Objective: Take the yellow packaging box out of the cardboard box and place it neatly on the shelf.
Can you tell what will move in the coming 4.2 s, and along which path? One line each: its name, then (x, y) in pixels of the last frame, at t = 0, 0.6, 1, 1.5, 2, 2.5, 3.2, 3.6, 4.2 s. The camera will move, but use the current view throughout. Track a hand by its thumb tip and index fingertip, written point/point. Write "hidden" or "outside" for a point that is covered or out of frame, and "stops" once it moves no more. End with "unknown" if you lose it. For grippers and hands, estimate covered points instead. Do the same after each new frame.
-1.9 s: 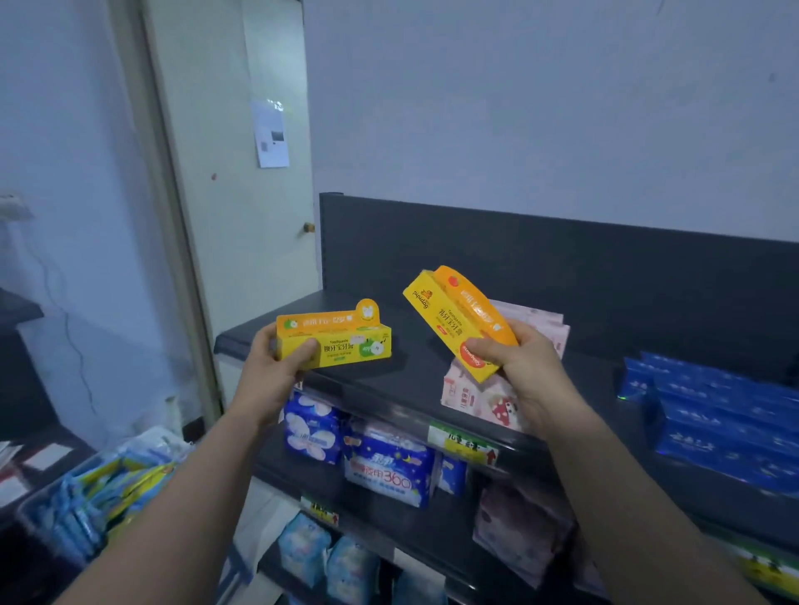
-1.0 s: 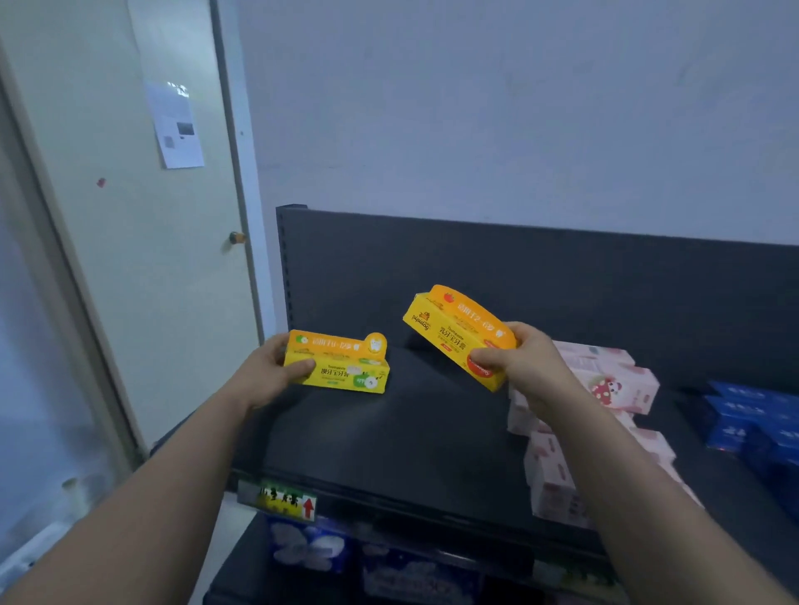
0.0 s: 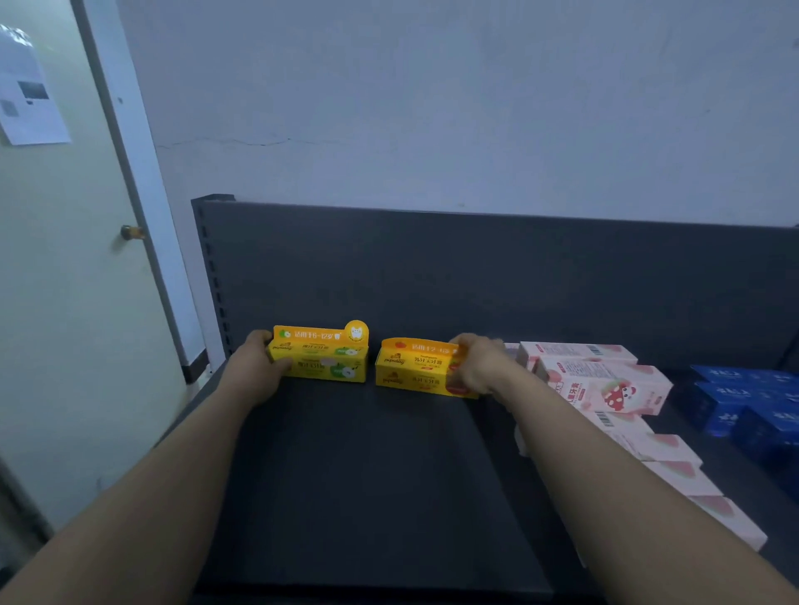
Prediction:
left hand: (290, 360)/(269, 336) (298, 359)/(271, 338) (466, 364)/(458, 342) outside unknown
right hand: (454, 378)/(450, 344) (457, 355)/(452, 335) (547, 381)/(540, 343) outside unknown

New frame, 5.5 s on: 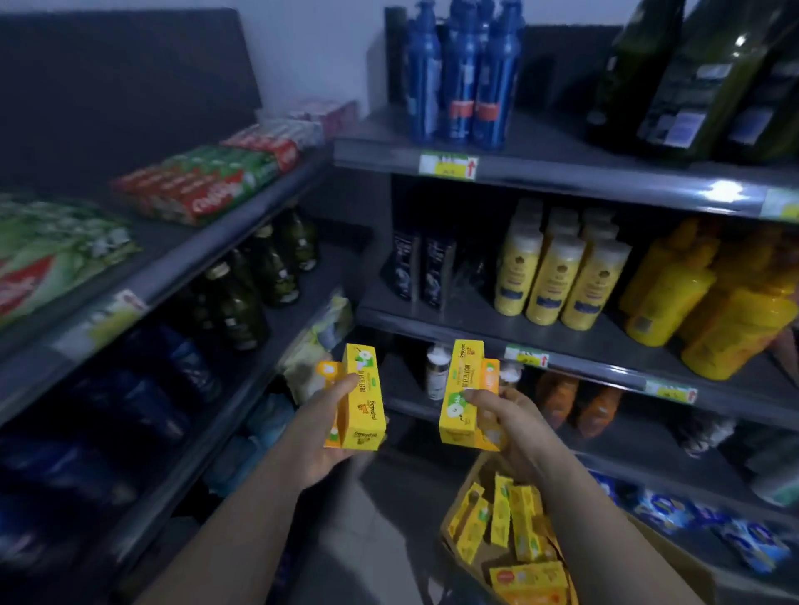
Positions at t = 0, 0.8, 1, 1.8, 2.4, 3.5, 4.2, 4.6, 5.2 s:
yellow toothpaste box with green apple: (357, 398) outside hidden hidden hidden hidden hidden hidden hidden
yellow toothpaste box with green apple: (469, 394) outside hidden hidden hidden hidden hidden hidden hidden
left hand: (362, 381)/(368, 383) outside unknown
right hand: (461, 398)/(465, 391) outside outside unknown

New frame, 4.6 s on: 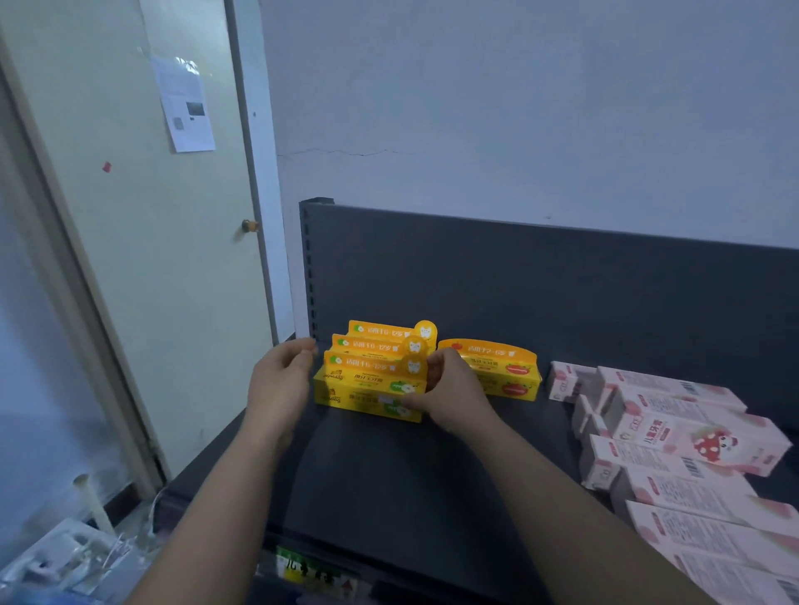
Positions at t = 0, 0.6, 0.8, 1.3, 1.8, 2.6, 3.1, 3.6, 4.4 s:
left hand: (306, 350)/(314, 339) (650, 397)/(658, 379) outside unknown
right hand: (399, 397)/(424, 361) (776, 493)/(785, 418) outside unknown

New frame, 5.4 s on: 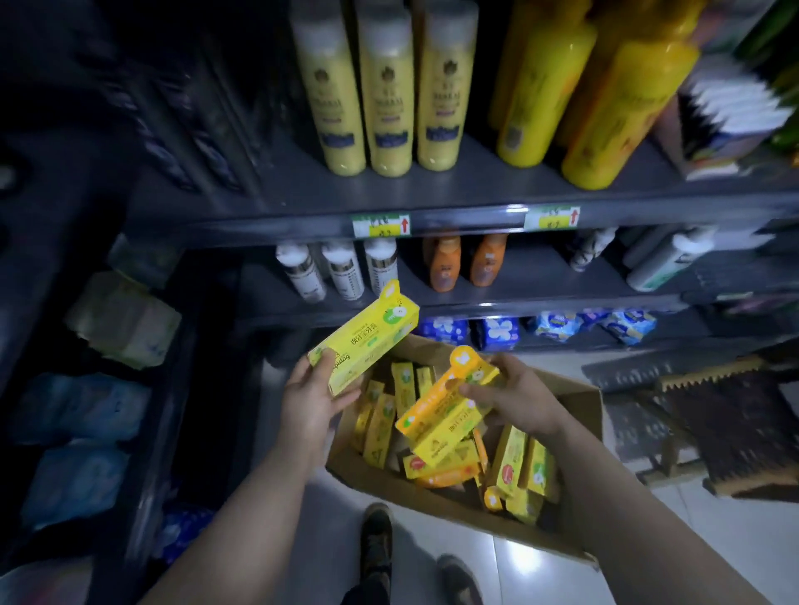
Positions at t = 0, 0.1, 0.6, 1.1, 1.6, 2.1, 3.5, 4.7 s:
pale yellow toothpaste box: (363, 339) (341, 336) outside hidden hidden hidden hidden hidden
yellow toothpaste box with green apple: (447, 408) (441, 393) (244, 483) hidden hidden hidden hidden hidden
left hand: (330, 350)/(337, 345) (302, 354)/(310, 346) outside unknown
right hand: (459, 389)/(475, 368) (455, 372)/(473, 359) (278, 404)/(282, 387) unknown

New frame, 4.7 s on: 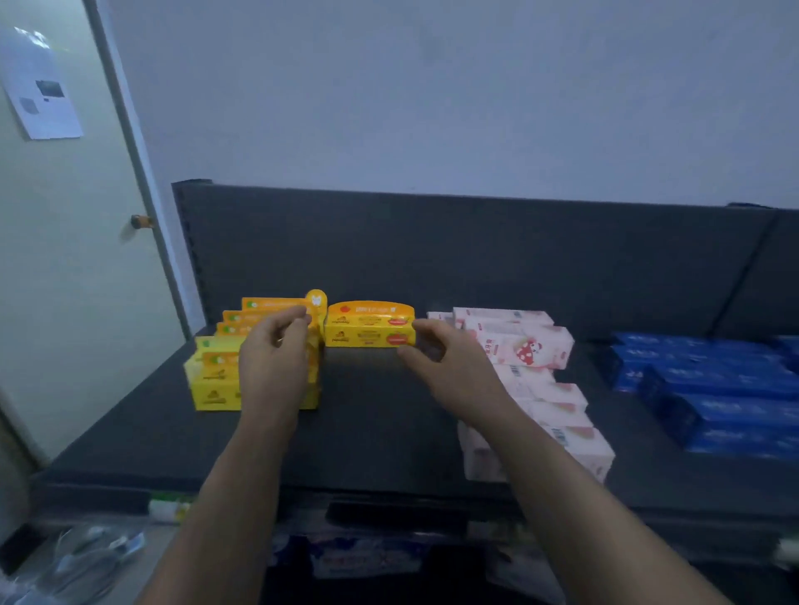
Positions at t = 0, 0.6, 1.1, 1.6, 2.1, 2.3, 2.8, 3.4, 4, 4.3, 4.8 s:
left hand: (300, 315)/(311, 304) outside outside unknown
right hand: (399, 346)/(408, 322) outside unknown

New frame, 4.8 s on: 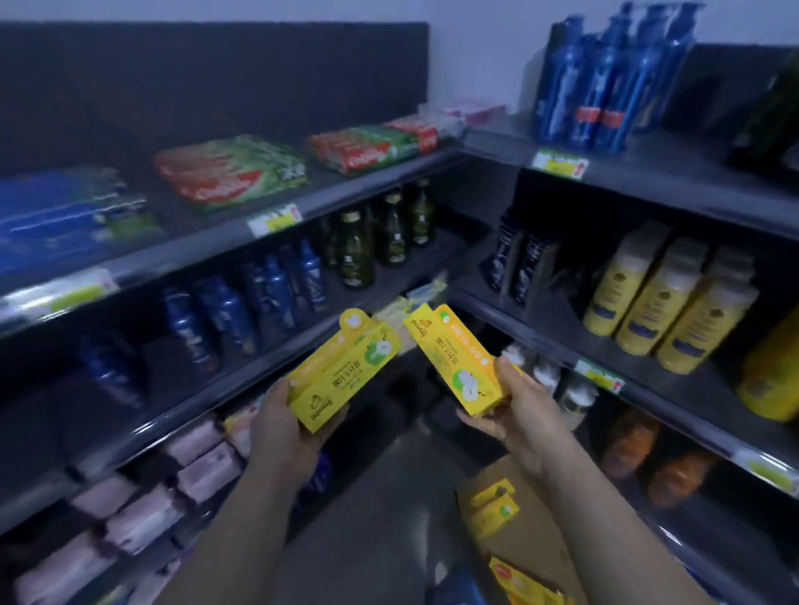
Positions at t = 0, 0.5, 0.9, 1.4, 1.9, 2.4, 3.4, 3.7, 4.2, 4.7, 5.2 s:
yellow toothpaste box with green apple: (343, 371) outside outside hidden hidden hidden hidden hidden hidden hidden hidden
yellow toothpaste box with green apple: (454, 358) (150, 341) outside hidden hidden hidden hidden hidden hidden hidden hidden
left hand: (292, 377)/(305, 377) outside outside unknown
right hand: (496, 358)/(478, 366) (212, 330)/(173, 347) outside unknown

